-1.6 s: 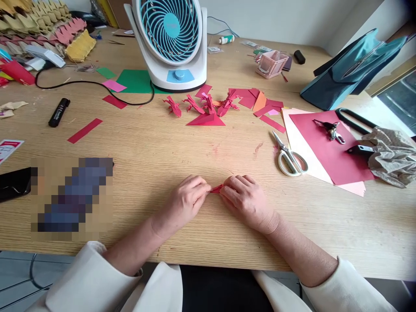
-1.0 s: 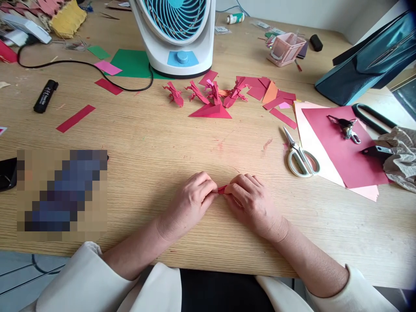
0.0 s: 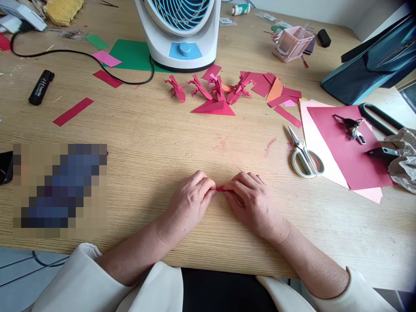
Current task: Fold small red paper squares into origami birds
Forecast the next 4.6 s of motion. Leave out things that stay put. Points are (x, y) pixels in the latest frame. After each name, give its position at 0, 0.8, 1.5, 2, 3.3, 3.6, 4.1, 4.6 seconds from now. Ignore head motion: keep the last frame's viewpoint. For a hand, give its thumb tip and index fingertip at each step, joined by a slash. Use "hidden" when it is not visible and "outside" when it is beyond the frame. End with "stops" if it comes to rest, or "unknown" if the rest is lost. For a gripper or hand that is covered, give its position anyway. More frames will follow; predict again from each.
small red origami bird: (220, 188) (221, 187) (220, 187) (221, 186) (246, 154) (259, 155) (243, 160) (238, 163)
left hand: (212, 189)/(213, 195) (212, 188)/(212, 195) (210, 185)/(211, 193) (209, 185)/(211, 190) (236, 170)/(228, 168) (261, 174)/(252, 173) (252, 168)/(244, 168) (250, 173)/(245, 169)
right hand: (228, 191)/(223, 191) (227, 189)/(226, 193) (229, 188)/(226, 191) (228, 188)/(225, 189) (262, 166)/(251, 163) (264, 169)/(257, 173) (244, 171)/(246, 178) (248, 172)/(245, 178)

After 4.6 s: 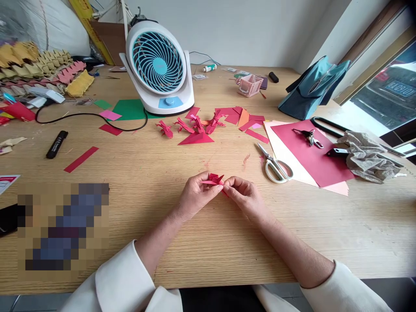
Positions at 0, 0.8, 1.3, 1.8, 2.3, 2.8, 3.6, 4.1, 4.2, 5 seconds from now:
left hand: (225, 186)/(222, 184) (217, 190)/(220, 191) (219, 189)/(221, 190) (215, 189)/(219, 192) (218, 189)/(218, 192) (217, 189)/(218, 192) (220, 183)/(215, 184) (225, 185)/(220, 188) stops
right hand: (222, 186)/(224, 192) (221, 189)/(222, 196) (222, 189)/(224, 195) (219, 191)/(223, 196) (221, 191)/(224, 195) (219, 192)/(222, 195) stops

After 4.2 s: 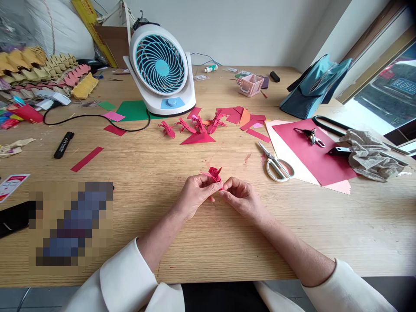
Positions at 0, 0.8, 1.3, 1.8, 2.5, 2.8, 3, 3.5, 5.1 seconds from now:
small red origami bird: (214, 175) (214, 176) (213, 173) (213, 174) (216, 173) (218, 174) (216, 174) (215, 173) (201, 162)
left hand: (226, 183)/(222, 187) (225, 185)/(221, 188) (224, 182)/(218, 185) (224, 184)/(219, 188) (220, 182)/(216, 189) (221, 183)/(216, 191) (221, 183)/(215, 191) (222, 183)/(216, 190) (208, 167)/(203, 173)
right hand: (219, 192)/(224, 195) (218, 190)/(221, 196) (218, 191)/(225, 199) (217, 190)/(224, 197) (219, 190)/(223, 195) (219, 190)/(224, 195) (217, 192)/(222, 196) (218, 192)/(224, 198) (278, 185)/(269, 162)

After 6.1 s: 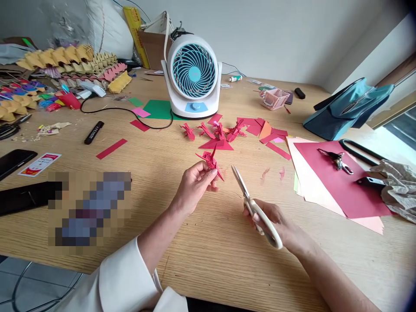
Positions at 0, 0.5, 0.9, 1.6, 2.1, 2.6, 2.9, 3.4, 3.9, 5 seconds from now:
small red origami bird: (211, 162) (211, 163) (212, 165) (212, 165) (212, 165) (211, 165) (213, 166) (212, 166) (215, 167) (217, 169)
white-handled scissors: (255, 211) (251, 220) stops
right hand: (248, 215)/(246, 220) (242, 224)/(248, 234) (241, 225)/(249, 234) (240, 224)/(251, 233) (240, 223)/(250, 234) stops

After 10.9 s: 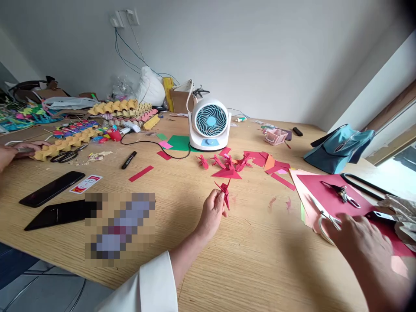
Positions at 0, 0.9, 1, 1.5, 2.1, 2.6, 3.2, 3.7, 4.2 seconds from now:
small red origami bird: (224, 191) (241, 209) (241, 209) (240, 213) (240, 217) (239, 220) (242, 220) (241, 214) (239, 214)
left hand: (226, 191)/(224, 200) (246, 212)/(242, 215) (247, 213)/(242, 215) (245, 212)/(242, 214) (244, 216)/(239, 219) (243, 218)/(241, 221) (247, 221)/(243, 224) (247, 216)/(241, 218) (247, 217)/(242, 219)
right hand: (314, 212)/(318, 215) (239, 218)/(243, 227) (240, 218)/(243, 227) (241, 218)/(244, 224) (239, 223)/(243, 230) (247, 215)/(247, 219) (246, 215)/(246, 220) (245, 215)/(246, 222) (241, 217)/(243, 224)

